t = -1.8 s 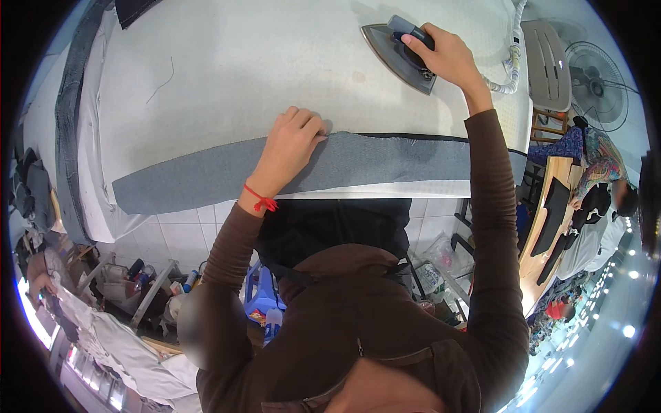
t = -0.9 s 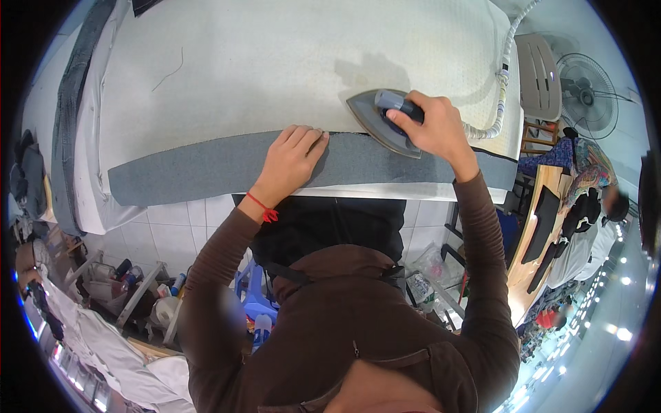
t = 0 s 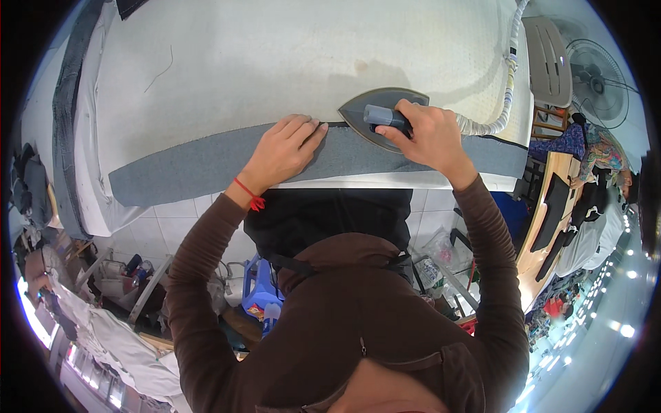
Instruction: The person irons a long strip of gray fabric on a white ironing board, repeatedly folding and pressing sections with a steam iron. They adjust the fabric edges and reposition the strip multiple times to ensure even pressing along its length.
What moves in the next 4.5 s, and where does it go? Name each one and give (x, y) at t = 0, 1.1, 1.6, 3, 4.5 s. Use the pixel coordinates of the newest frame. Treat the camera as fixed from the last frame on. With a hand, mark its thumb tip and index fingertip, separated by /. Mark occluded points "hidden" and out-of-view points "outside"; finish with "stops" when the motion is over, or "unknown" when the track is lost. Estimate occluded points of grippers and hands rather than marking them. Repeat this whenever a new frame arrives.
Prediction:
steam iron with blue-gray handle: (385, 119) (374, 122) (369, 123) (350, 123) (328, 122)
long gray fabric strip: (336, 152) (315, 151) (315, 156) (309, 156) (298, 158)
left hand: (308, 147)/(326, 127) (274, 138)/(288, 126) (275, 151)/(289, 132) (275, 145)/(282, 131) (249, 148)/(258, 130)
right hand: (377, 131)/(403, 118) (369, 135)/(391, 121) (367, 138)/(389, 123) (346, 142)/(371, 123) (322, 141)/(351, 123)

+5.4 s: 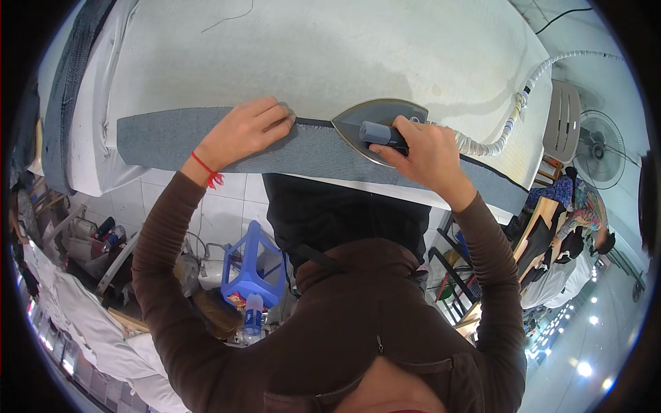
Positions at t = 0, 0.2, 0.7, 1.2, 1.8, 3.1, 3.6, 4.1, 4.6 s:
steam iron with blue-gray handle: (380, 130) (371, 129) (364, 126) (356, 125) (357, 123) (477, 30) stops
long gray fabric strip: (343, 158) (341, 159) (337, 159) (333, 159) (330, 159) (391, 157) (413, 162) (421, 147) (392, 141)
left hand: (274, 130)/(289, 118) (273, 131)/(288, 119) (264, 131)/(280, 116) (256, 126)/(268, 111) (257, 128)/(264, 115) (243, 116)/(240, 111) (238, 116)/(236, 109) (288, 100)/(283, 96) (152, 129)/(135, 130)
right hand: (371, 149)/(401, 138) (362, 148)/(395, 137) (354, 144)/(386, 132) (347, 146)/(380, 133) (343, 142)/(377, 129) (546, 154)/(544, 158) (511, 192)/(514, 197) (543, 198)/(545, 202) (492, 159)/(497, 154)

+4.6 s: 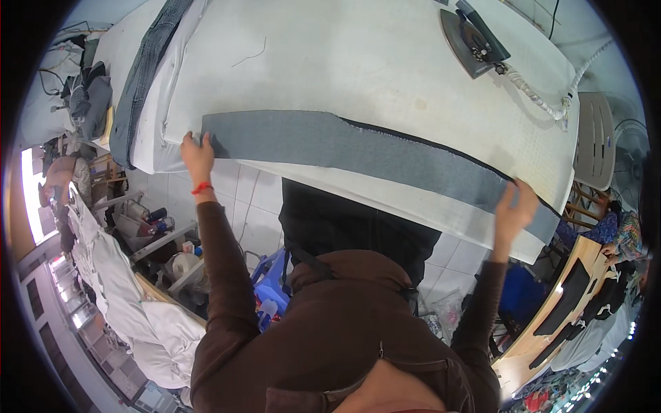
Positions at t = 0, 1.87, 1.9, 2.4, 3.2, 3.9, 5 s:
steam iron with blue-gray handle: (473, 41) (473, 41) (473, 41) (465, 56) (388, 122) (385, 124) (376, 123)
left hand: (208, 130)/(195, 129) (324, 144)/(333, 124) (326, 147)/(333, 124) (331, 142)/(334, 121) (324, 138)/(334, 122) (328, 127)/(334, 120) (294, 123)/(303, 114)
right hand: (513, 185)/(519, 180) (486, 56)/(494, 47) (488, 45)/(501, 37) (459, 28)/(479, 44) (382, 130)/(408, 121) (381, 133)/(406, 124) (369, 137)/(396, 126)

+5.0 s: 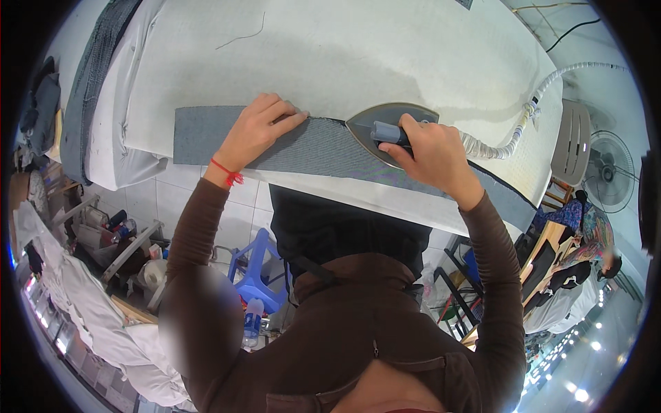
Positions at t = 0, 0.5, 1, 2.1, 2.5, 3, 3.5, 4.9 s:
steam iron with blue-gray handle: (393, 133) (388, 133) (389, 131) (374, 128) (366, 127) (353, 125) (350, 124) (322, 122)
long gray fabric strip: (395, 172) (391, 174) (391, 173) (393, 169) (388, 166) (377, 163) (380, 165) (358, 161)
left hand: (286, 125)/(300, 115) (289, 128)/(300, 120) (289, 134)/(299, 123) (276, 121)/(287, 111) (262, 131)/(274, 119) (261, 132)/(271, 120) (260, 130)/(271, 121) (235, 132)/(243, 117)
right hand: (382, 147)/(410, 135) (381, 149)/(408, 138) (382, 145)/(407, 132) (361, 147)/(392, 133) (354, 144)/(385, 131) (345, 145)/(375, 131) (335, 142)/(367, 128) (315, 139)/(339, 123)

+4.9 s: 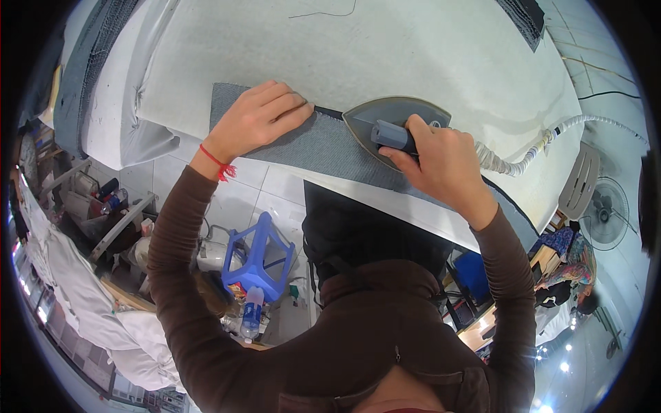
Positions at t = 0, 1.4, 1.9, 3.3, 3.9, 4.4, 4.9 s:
steam iron with blue-gray handle: (396, 132) (526, 112) (526, 112) (526, 112) (526, 112) (526, 112) (519, 113)
long gray fabric strip: (429, 184) (457, 188) (448, 180) (458, 184) (440, 190) (452, 199) (452, 199)
left hand: (290, 121)/(307, 106) (276, 100)/(295, 92) (212, 87)/(187, 79) (181, 78)/(170, 86) (246, 89)/(237, 82) (326, 105)/(331, 91) (330, 120)/(335, 116)
right hand: (388, 151)/(416, 140) (549, 129)/(561, 124) (525, 243)/(517, 244) (523, 241)/(527, 243) (538, 262)/(540, 262) (553, 139)/(566, 131) (528, 100)/(531, 113)

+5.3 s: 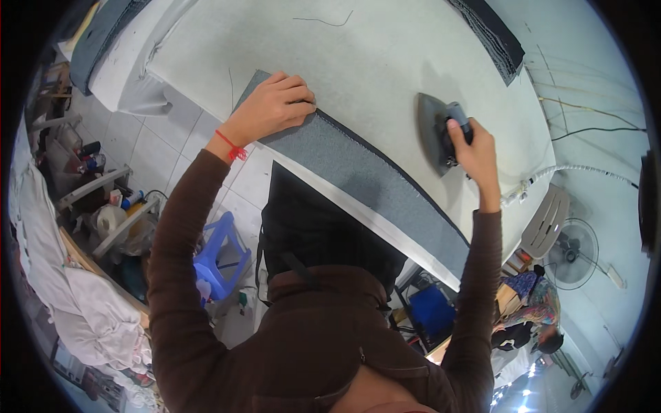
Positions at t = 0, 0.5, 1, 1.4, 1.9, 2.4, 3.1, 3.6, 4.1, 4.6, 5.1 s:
steam iron with blue-gray handle: (441, 132) (379, 143) (371, 142) (364, 138) (369, 135) (363, 141) (351, 129) (344, 124) (335, 118) (333, 116) (318, 106)
long gray fabric strip: (413, 214) (408, 211) (399, 211) (397, 209) (401, 207) (401, 212) (395, 204) (394, 203) (390, 200) (383, 198) (367, 182)
left hand: (304, 115)/(309, 109) (303, 119)/(311, 110) (300, 110)/(304, 104) (295, 98)/(302, 92) (292, 98)/(296, 93) (283, 102)/(291, 95) (271, 97)/(279, 89) (264, 100)/(276, 88) (264, 97)/(277, 86) (247, 92)/(259, 80) (249, 97)/(257, 86)
right hand: (449, 120)/(461, 135) (373, 145)/(401, 145) (363, 148)/(393, 146) (358, 144)/(389, 141) (365, 136)/(392, 135) (358, 147)/(386, 144) (343, 138)/(375, 135) (336, 135)/(370, 131) (331, 127)/(365, 123) (329, 127)/(363, 120) (319, 127)/(350, 114)

